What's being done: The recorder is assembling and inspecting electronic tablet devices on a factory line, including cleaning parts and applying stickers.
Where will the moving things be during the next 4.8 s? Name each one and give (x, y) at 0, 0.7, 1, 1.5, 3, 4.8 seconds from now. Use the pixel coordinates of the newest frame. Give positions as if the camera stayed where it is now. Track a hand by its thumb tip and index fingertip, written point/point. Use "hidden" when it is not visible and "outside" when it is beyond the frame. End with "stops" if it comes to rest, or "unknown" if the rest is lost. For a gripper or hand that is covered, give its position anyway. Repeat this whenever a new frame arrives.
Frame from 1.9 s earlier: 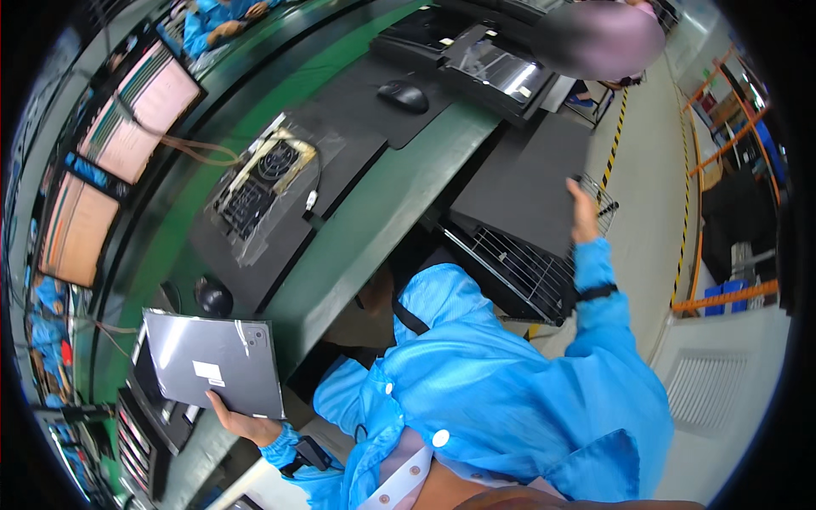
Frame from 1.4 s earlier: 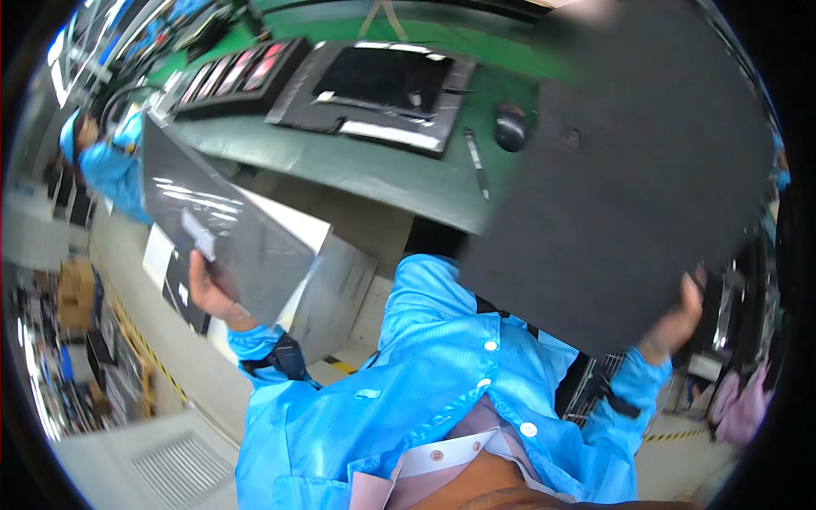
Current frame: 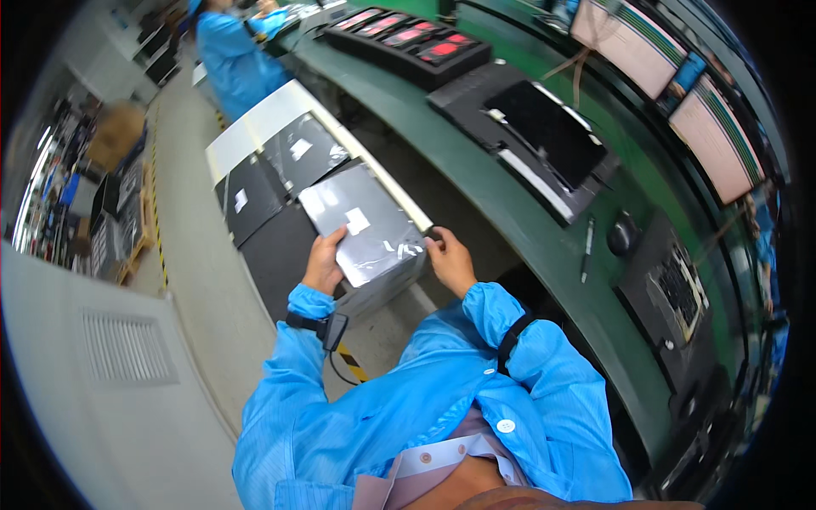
gray tablet in protective film: (361, 223) (381, 201) stops
gray tablet in protective film: (546, 131) (546, 131) (545, 135) (518, 119) (297, 262) hidden
left hand: (341, 229)/(346, 223) (507, 182)/(516, 155) (533, 191)/(545, 145) (480, 142)/(488, 127) (266, 257)/(277, 252) (554, 247)/(567, 230)
right hand: (425, 245)/(429, 233) (602, 230)/(607, 218) (577, 181)/(580, 177) (578, 228)/(604, 215) (550, 242)/(568, 255) (705, 401)/(717, 408)

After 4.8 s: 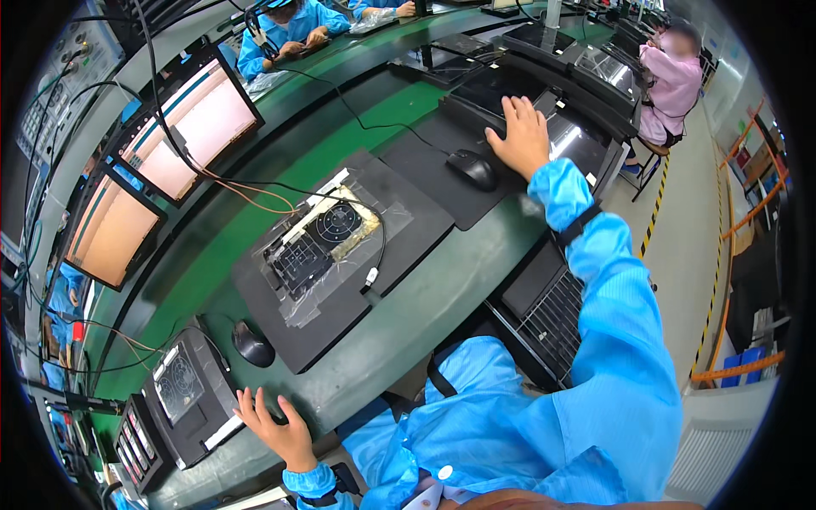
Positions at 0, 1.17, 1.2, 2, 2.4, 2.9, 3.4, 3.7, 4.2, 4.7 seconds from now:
gray tablet in protective film: (491, 89) (228, 466) (225, 470) (194, 457) (198, 458) (182, 408) (183, 399) (186, 393) stops
black cable with black plug: hidden (229, 361) (234, 358) (207, 434) (216, 430) (204, 394) (215, 373) hidden hidden hidden
left hand: (279, 402)/(262, 391) (247, 496)/(242, 475) (244, 497)/(239, 478) (205, 469)/(197, 458) (213, 464)/(208, 449) (197, 396)/(197, 390) (229, 425)/(232, 412) (201, 405)/(172, 403) (197, 430)/(189, 416) (384, 362)/(393, 334)
right hand: (492, 125)/(505, 100) (243, 358)/(227, 354) (243, 356)/(229, 353) (217, 438)/(205, 428) (222, 434)/(216, 427) (226, 417)/(201, 407) (230, 391)/(214, 382) (238, 395)/(216, 383) (430, 218)/(423, 189) (574, 158)/(573, 142)

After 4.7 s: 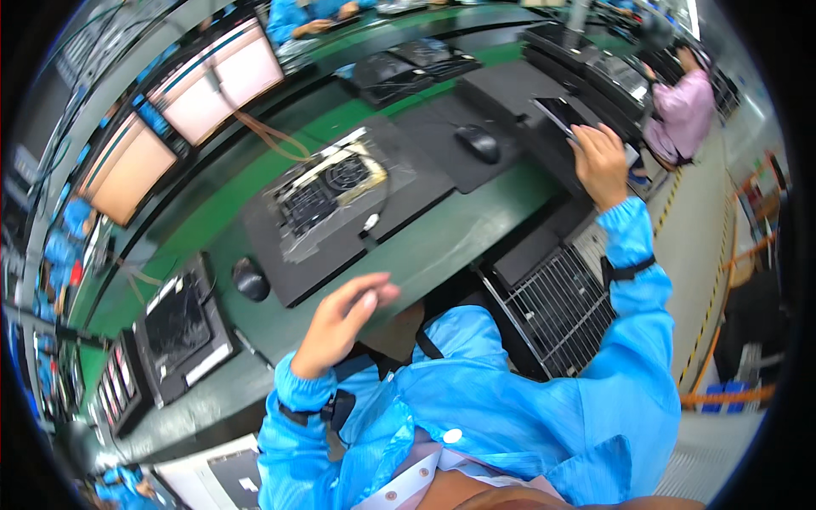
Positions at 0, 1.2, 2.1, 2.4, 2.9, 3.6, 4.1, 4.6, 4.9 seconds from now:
gray tablet in protective film: (574, 126) (238, 317) (314, 214) (353, 186) (345, 195) stops
black foam tray with yellow underside: (533, 115) (533, 115) (533, 115) (533, 115) (533, 115) (540, 116) (660, 156) (579, 284) (589, 300)
black cable with white plug: (371, 222) (298, 282) (403, 148) stops
left hand: (374, 298)/(386, 276) (257, 347)/(256, 326) (373, 221)/(386, 223) (331, 244)/(303, 226) (342, 252)/(296, 216) (323, 249)/(288, 219) (315, 246)/(283, 217) (317, 240)/(285, 213) (331, 239)/(296, 210)
right hand: (574, 142)/(575, 126) (311, 290)/(298, 276) (396, 184)/(382, 187) (418, 159)/(404, 160) (411, 195)/(406, 163) (530, 158)/(547, 124) (702, 228)/(703, 224) (584, 343)/(576, 352) (594, 357)/(590, 365)

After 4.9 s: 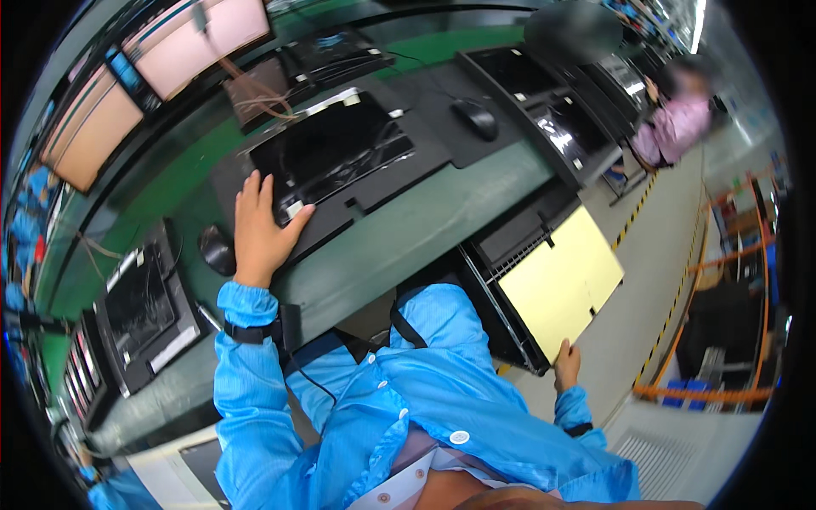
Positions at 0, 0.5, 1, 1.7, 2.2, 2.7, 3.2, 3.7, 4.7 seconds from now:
gray tablet in protective film: (207, 467) (207, 467) (207, 467) (207, 467) (207, 467) (207, 467) (207, 467) (207, 467) (182, 491)
black foam tray with yellow underside: (561, 283) (529, 278) stops
black foam tray with two tablets: (296, 76) (296, 76) (280, 88) (500, 54) (533, 83) (541, 94) stops
left hand: (304, 209)/(267, 176) (242, 149)/(216, 148) (223, 141)/(210, 150) (202, 166)/(208, 155) (292, 281)/(277, 257) (304, 282)/(292, 253) (268, 283)/(263, 271) (293, 483)/(263, 486) (218, 499)/(198, 497)
right hand: (565, 339)/(560, 347) (466, 62)/(465, 66) (332, 56)/(340, 71) (561, 102)/(553, 99) (578, 127)/(568, 130) (363, 248)/(367, 244) (340, 269)/(340, 266) (343, 264)/(340, 258) (290, 332)/(283, 326)

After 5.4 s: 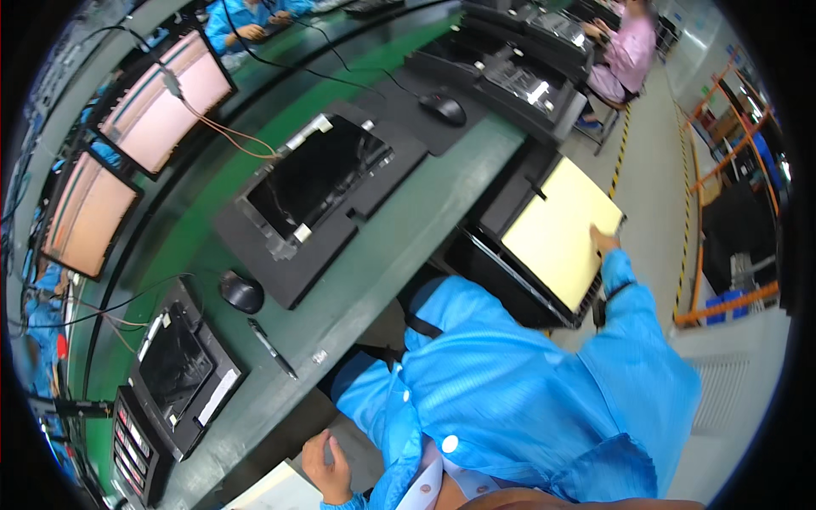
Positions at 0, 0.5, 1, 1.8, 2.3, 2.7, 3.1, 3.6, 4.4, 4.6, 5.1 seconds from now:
black foam tray with yellow underside: (564, 232) (603, 221) (229, 467) outside stops
left hand: (326, 443)/(316, 432) (396, 373)/(389, 356) (311, 498)/(321, 471) (338, 484)/(312, 495) (331, 493)/outside (257, 442)/(256, 446) (260, 366)/(262, 374) stops
right hand: (591, 222)/(596, 223) (650, 203)/(638, 198) (343, 481)/(322, 498) (372, 382)/(359, 384) (346, 340)/(335, 333) (344, 340)/(336, 332) (338, 335)/(333, 329) unknown

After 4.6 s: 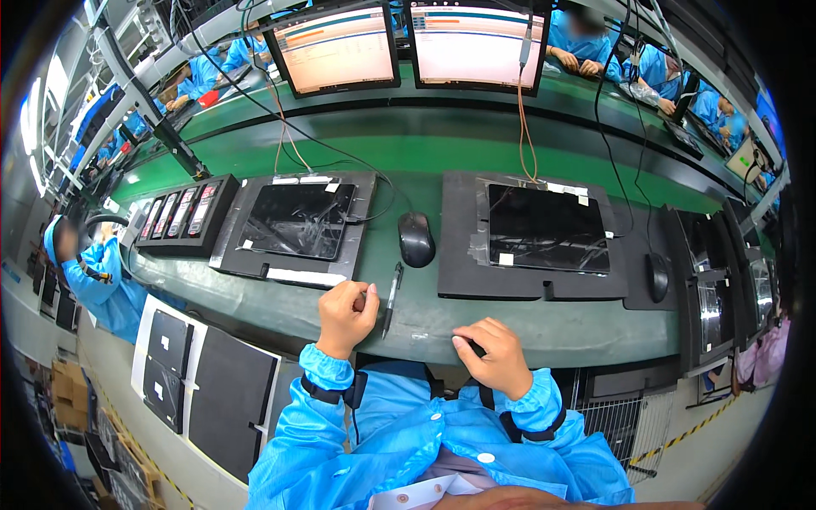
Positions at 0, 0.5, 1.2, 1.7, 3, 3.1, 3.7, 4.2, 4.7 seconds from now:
gray tablet in protective film: (296, 221) (296, 221) (296, 221) (295, 216) (320, 341) (322, 340) (315, 335) (307, 337) (233, 371)
black pen: (391, 298) (391, 298) (391, 298) (391, 298) (396, 308) (400, 309) (403, 364) (401, 378) (394, 340)
black cable with black plug: (354, 221) (354, 221) (354, 221) (349, 205) (372, 218) stops
left hand: (373, 288)/(369, 293) (371, 287)/(366, 293) (322, 262)/(298, 214) (313, 256)/(304, 210) (311, 344)/(318, 329) (310, 344)/(318, 329) (317, 348)/(322, 333) (316, 352)/(318, 335) (223, 408)/(206, 382)
right hand: (458, 342)/(460, 335) (457, 342)/(460, 335) (382, 217)/(383, 200) (349, 218)/(360, 208) (398, 332)/(383, 290) (402, 331)/(387, 285) (368, 363)/(373, 353) (363, 370)/(356, 359) (401, 316)/(420, 302)

